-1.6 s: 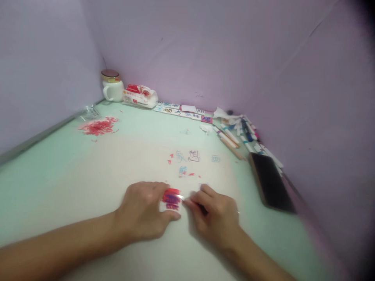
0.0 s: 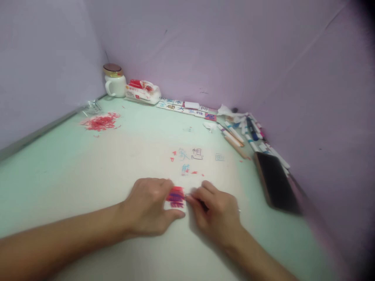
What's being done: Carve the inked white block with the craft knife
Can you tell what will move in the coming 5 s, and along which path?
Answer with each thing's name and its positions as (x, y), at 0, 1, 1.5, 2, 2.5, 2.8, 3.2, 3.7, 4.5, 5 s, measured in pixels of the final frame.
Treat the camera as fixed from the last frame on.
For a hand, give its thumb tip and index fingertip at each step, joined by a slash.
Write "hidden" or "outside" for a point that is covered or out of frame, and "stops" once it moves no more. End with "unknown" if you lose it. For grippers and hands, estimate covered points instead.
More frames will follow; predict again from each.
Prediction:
white block inked red and purple: (176, 198) (176, 199) (178, 197) (175, 180) (173, 189) (174, 193) (175, 192) (171, 197) (170, 187) (174, 187)
metal craft knife: (196, 200) (197, 200) (214, 180) (200, 185) (193, 202) (197, 205) (195, 205) (199, 196) (198, 193) (187, 188)
left hand: (178, 209)/(169, 198) (179, 210)/(172, 197) (179, 209)/(174, 194) (175, 191)/(175, 171) (180, 196)/(160, 199) (177, 196)/(163, 203) (170, 195)/(172, 201) (165, 194)/(163, 200) (169, 199)/(173, 184) (176, 201)/(174, 177)
right hand: (193, 195)/(195, 203) (194, 197)/(198, 206) (213, 182)/(214, 191) (179, 188)/(180, 191) (179, 200)/(179, 201) (181, 201)/(178, 201) (183, 202)/(180, 202) (178, 201)/(185, 205) (175, 204)/(181, 206) unknown

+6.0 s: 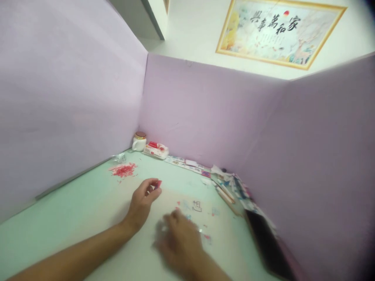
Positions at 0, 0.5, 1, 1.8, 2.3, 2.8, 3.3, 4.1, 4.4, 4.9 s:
white block inked red and purple: (156, 185) (177, 236) (174, 245) (176, 241) stops
metal craft knife: (197, 229) (214, 226) (200, 240) (198, 238) (198, 243) (197, 236) (197, 240) stops
left hand: (160, 188)/(158, 183) (178, 262)/(179, 229) (176, 254)/(176, 241) (177, 251)/(178, 238) (180, 253)/(181, 236) (181, 254)/(182, 236) (182, 255)/(181, 236) stops
right hand: (166, 237)/(167, 225) (209, 224)/(211, 227) (199, 235)/(197, 235) (199, 236)/(196, 238) (197, 240)/(195, 244) (199, 236)/(196, 240) (198, 239)/(195, 243) (196, 240)/(196, 243) (194, 238)/(195, 242) (192, 239)/(195, 245)

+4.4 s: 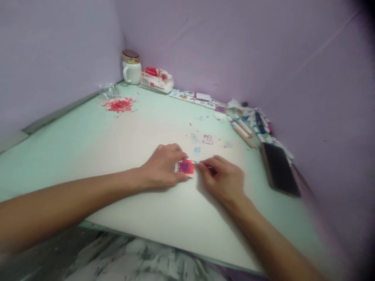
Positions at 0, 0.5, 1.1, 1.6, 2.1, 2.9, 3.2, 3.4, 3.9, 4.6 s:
white block inked red and purple: (185, 167) (185, 167) (186, 168) (184, 167) (185, 167) (186, 167) (188, 161) (196, 158) (192, 160) (187, 160)
metal craft knife: (204, 165) (204, 166) (202, 166) (203, 167) (203, 166) (213, 159) (206, 168) (210, 166) (199, 174) (194, 178)
left hand: (189, 176)/(187, 163) (189, 177)/(185, 164) (189, 178)/(186, 165) (189, 177)/(187, 165) (189, 177)/(187, 165) (188, 178)/(189, 164) (192, 170)/(192, 156) (188, 168)/(193, 152) (189, 164)/(188, 168) (182, 164)/(181, 168)
right hand: (202, 164)/(202, 167) (200, 165)/(202, 169) (201, 165)/(202, 170) (201, 166)/(202, 171) (202, 165)/(202, 170) (207, 158)/(205, 160) (194, 167)/(191, 166) (200, 165)/(197, 169) (207, 172)/(196, 165) (205, 177)/(193, 169)

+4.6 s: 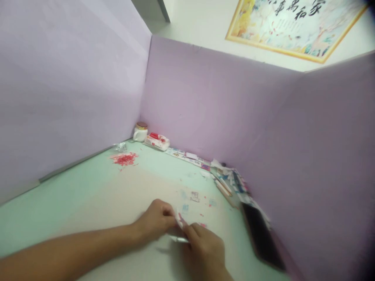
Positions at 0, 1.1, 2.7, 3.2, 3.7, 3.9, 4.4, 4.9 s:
white block inked red and purple: (178, 219) (177, 228) (179, 220) (177, 223) (171, 195) (176, 234) stops
metal craft knife: (183, 240) (203, 217) hidden (214, 213) (213, 213) (208, 217) (194, 234) (195, 235)
left hand: (173, 223)/(172, 227) (176, 235)/(176, 228) (181, 225)/(181, 210) (178, 239)/(182, 221) (176, 205)/(175, 192) (176, 244)/(179, 225) (177, 245)/(177, 230) (178, 247)/(175, 229)
right hand: (193, 239)/(182, 229) (201, 218)/(200, 220) unknown

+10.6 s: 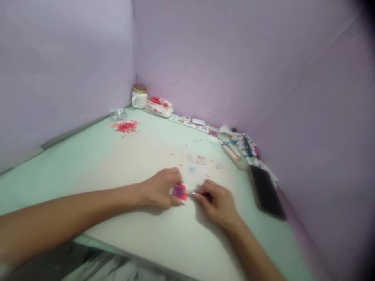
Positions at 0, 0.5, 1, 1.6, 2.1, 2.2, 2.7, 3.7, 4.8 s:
metal craft knife: (198, 195) (199, 195) (198, 193) (198, 194) (198, 192) (196, 198) (199, 198) (207, 190) (199, 193)
right hand: (196, 195)/(199, 200) (198, 195)/(201, 199) (197, 193)/(200, 197) (196, 193)/(198, 199) (195, 192)/(196, 199) (195, 192)/(197, 199) (195, 193)/(197, 201) (204, 188)/(205, 194) (197, 192)/(198, 197)

